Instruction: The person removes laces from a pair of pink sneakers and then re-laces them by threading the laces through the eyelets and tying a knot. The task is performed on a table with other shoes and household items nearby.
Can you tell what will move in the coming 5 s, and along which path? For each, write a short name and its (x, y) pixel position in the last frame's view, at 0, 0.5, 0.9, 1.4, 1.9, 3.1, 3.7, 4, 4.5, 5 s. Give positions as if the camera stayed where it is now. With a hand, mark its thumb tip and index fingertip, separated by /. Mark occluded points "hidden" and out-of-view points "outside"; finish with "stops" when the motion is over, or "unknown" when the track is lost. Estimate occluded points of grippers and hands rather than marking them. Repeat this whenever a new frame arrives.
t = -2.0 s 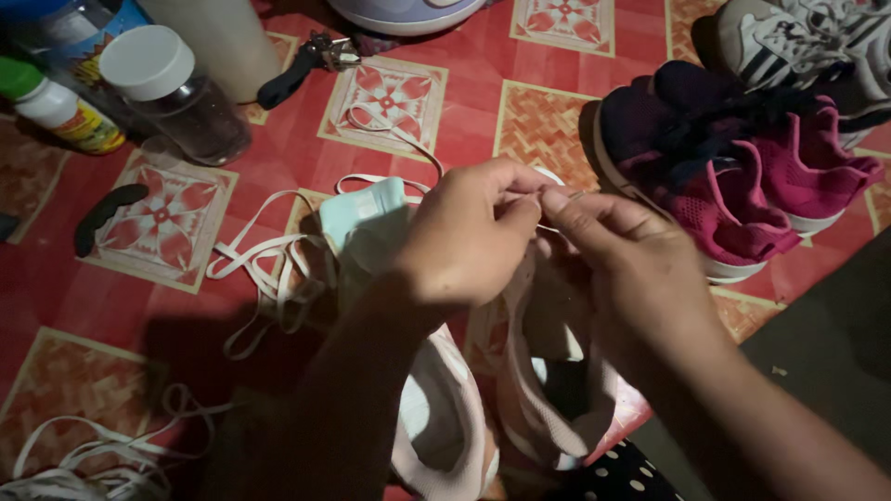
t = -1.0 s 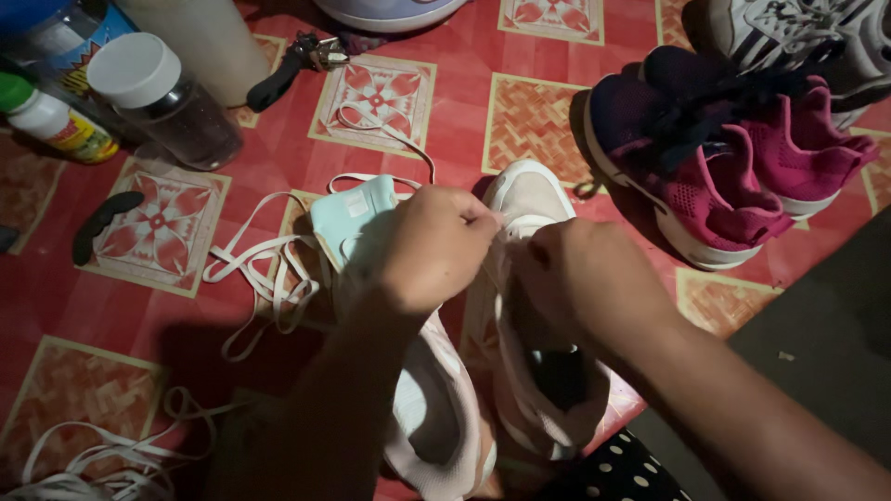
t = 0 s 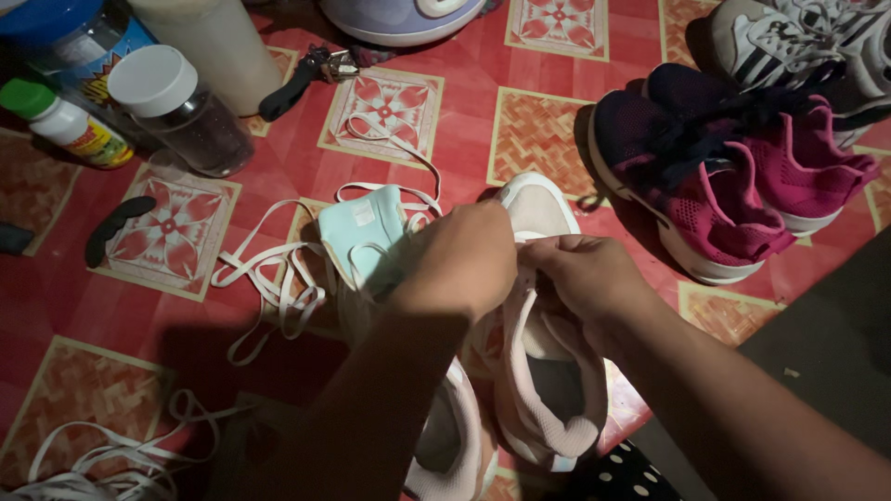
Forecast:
pale pink flat shoelace: (523, 238) (534, 238) (526, 234) (521, 237) (524, 234) (526, 231) (534, 234) (563, 231) (566, 232) (570, 231)
left hand: (498, 247)/(493, 239) (507, 242)/(495, 229) (511, 235)/(489, 225) (501, 239)/(494, 243) (506, 234)/(496, 232) (520, 238)/(502, 237) (551, 243)/(514, 221) (570, 235)/(563, 219) (557, 232)/(564, 217) (568, 239)/(567, 219)
right hand: (526, 248)/(517, 263) (536, 243)/(519, 258) (545, 241)/(530, 253) (537, 271)/(542, 256) (536, 263)/(525, 262) (537, 255)/(535, 249) (538, 250)/(548, 252) (575, 239)/(578, 238) (572, 254)/(585, 247) (579, 240)/(595, 248)

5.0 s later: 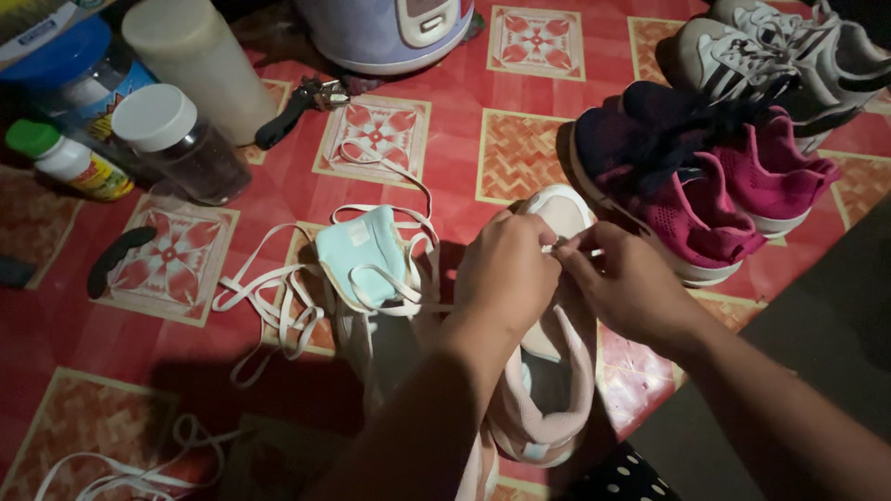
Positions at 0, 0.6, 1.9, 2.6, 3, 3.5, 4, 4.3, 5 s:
pale pink flat shoelace: (554, 246) (587, 239) (557, 250) (551, 246) (564, 247) (601, 224) (561, 250) (556, 249) (562, 271)
left hand: (551, 254)/(550, 236) (536, 259)/(544, 242) (550, 256)/(539, 242) (536, 259)/(545, 238) (531, 259)/(539, 242) (538, 255)/(535, 238) (539, 258)/(536, 239) (537, 260)/(536, 241) (535, 261)/(530, 247)
right hand: (563, 255)/(579, 261) (667, 223)/(649, 229) (557, 260)/(585, 256) (546, 256)/(564, 264) (599, 241)/(581, 259) (682, 193)/(616, 207) (556, 262)/(574, 259) (549, 263)/(562, 251) (595, 283)/(595, 288)

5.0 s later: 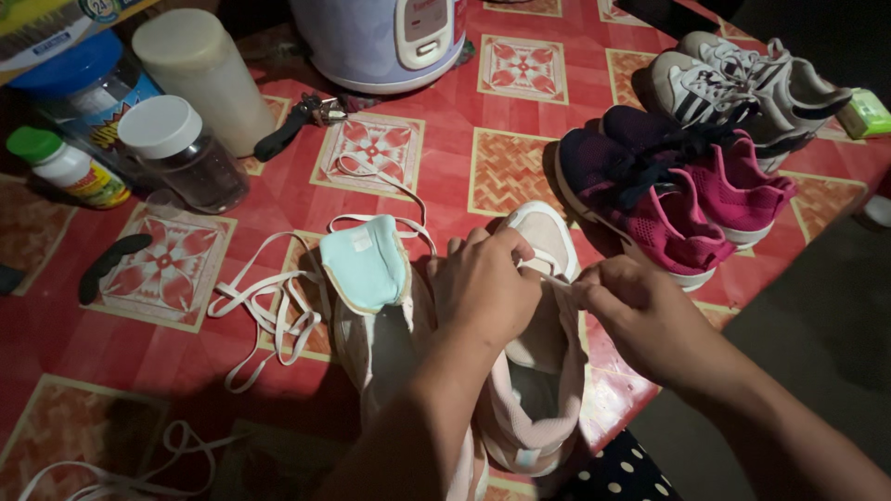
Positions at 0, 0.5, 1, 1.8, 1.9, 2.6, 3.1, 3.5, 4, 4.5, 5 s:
pale pink sneaker: (535, 342) (537, 341) (539, 345) (539, 345) (539, 345) (539, 345) (546, 348) (551, 353) (551, 349) (544, 343) (545, 344)
pale pink flat shoelace: (554, 280) (607, 263) (561, 228) (600, 226) (606, 226) (583, 246) (464, 256) (468, 257) (468, 255) (565, 278) (568, 274)
left hand: (529, 270)/(524, 257) (525, 272)/(527, 257) (501, 212)/(505, 210) (614, 195)/(582, 211) (621, 204)/(580, 238) (585, 242)/(569, 242) (549, 268)/(548, 263) (549, 272)/(546, 261) (550, 273)/(545, 263) (559, 285)/(544, 271) (560, 272)/(544, 276)
right hand: (586, 290)/(585, 296) (658, 254)/(629, 269) (638, 264)/(658, 283) (593, 246)/(599, 260) (589, 240)/(585, 249) (603, 245)/(588, 253) (588, 304)/(572, 289) (594, 302)/(567, 289) (601, 304)/(574, 309) (596, 304)/(571, 288) (583, 306)/(567, 293)

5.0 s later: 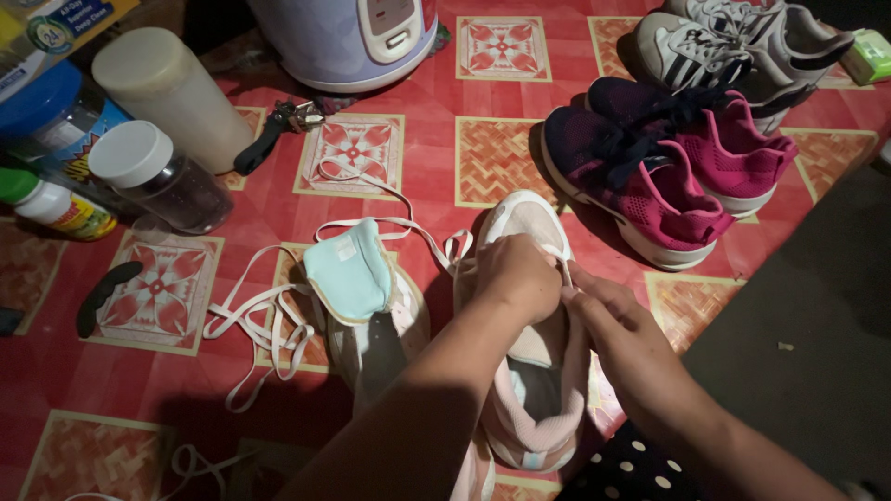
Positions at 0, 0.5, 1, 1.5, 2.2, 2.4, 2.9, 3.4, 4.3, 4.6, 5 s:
pale pink flat shoelace: (560, 262) (558, 264) (560, 261) (567, 257) (662, 205) (603, 250) (558, 255) (624, 216) (605, 243) (597, 252) (558, 256)
left hand: (552, 259)/(536, 265) (550, 260)/(544, 264) (556, 265)/(553, 270) (552, 275)/(550, 260) (543, 280)/(537, 264) (529, 269)/(531, 257) (526, 270)/(485, 223) (515, 267)/(471, 235) (512, 262)/(487, 240) (518, 265)/(496, 242) (525, 277)/(504, 247)
right hand: (575, 294)/(560, 281) (576, 300)/(562, 286) (580, 270)/(568, 271) (596, 250)/(589, 255) outside/(854, 61) (754, 151)/(740, 154) (566, 271)/(571, 257) (731, 172)/(696, 181) (646, 230)/(622, 234) (633, 232)/(627, 238) (576, 266)/(584, 276)

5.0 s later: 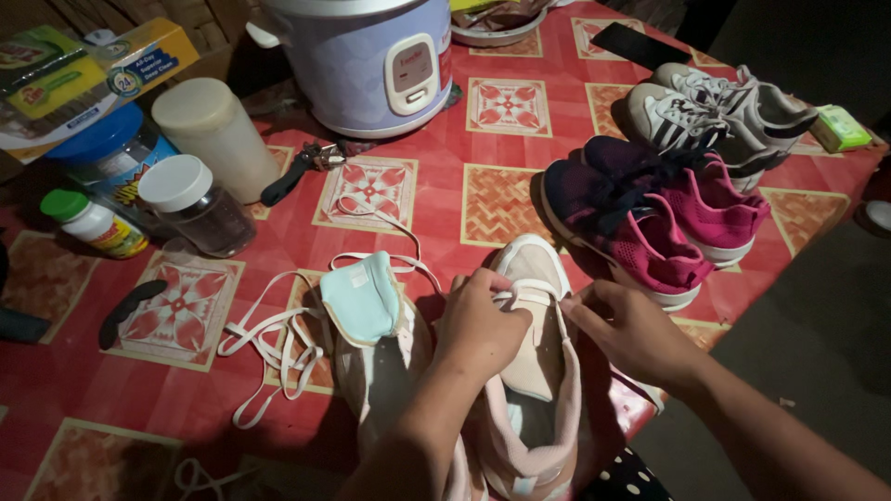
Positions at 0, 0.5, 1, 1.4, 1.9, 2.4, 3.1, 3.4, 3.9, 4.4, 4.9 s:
pale pink flat shoelace: (554, 296) (583, 290) (551, 291) (569, 296) (590, 277) (581, 234) (538, 150) (534, 143) (529, 152) (492, 209) (514, 200)
left hand: (522, 315)/(503, 286) (514, 307)/(497, 287) (515, 309)/(497, 284) (511, 312)/(498, 289) (478, 287)/(473, 292) (529, 181)/(544, 180) (517, 49)/(542, 11) (509, 95)/(490, 50) (518, 149)/(532, 149) (463, 293)/(465, 279) (492, 237)/(493, 239)
right hand: (570, 306)/(579, 317) (615, 273)/(599, 281) (569, 292)/(577, 309) (582, 285)/(571, 299) (610, 237)/(629, 272) (583, 173)/(606, 209) (544, 96)/(548, 117) (533, 54)/(563, 97) (544, 28)/(563, 91) (544, 68)/(536, 111) (557, 54)/(547, 105)

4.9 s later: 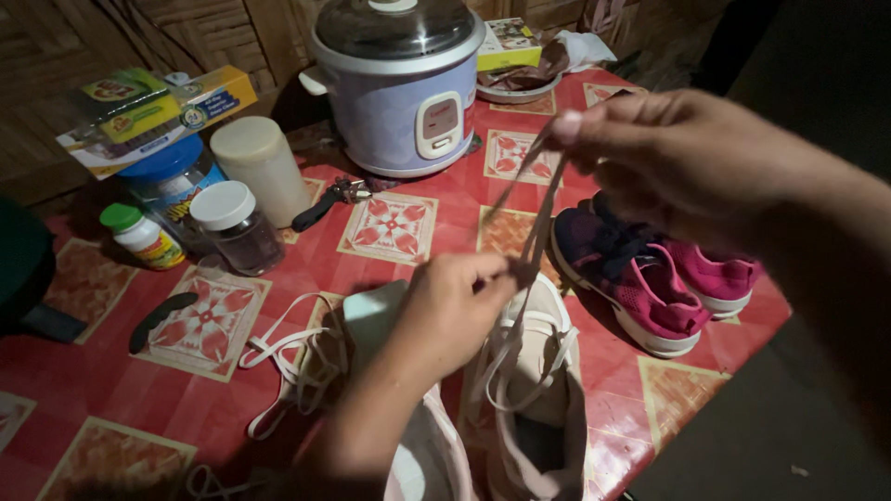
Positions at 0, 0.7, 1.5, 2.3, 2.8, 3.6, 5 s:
pale pink flat shoelace: (533, 250) (521, 287) (515, 278) (479, 305) (481, 284) (519, 301) (525, 288)
left hand: (512, 281)/(512, 283) (521, 264)/(532, 268) (513, 214)/(521, 216) (492, 197)/(501, 203) (496, 201)/(505, 204) (523, 177)/(537, 170) (553, 148)/(566, 112)
right hand: (575, 136)/(565, 174) (547, 210)/(542, 223) (538, 196)/(539, 210) (601, 241)/(548, 174) (609, 172)/(571, 170) (573, 175)/(556, 192) (584, 137)/(562, 137)

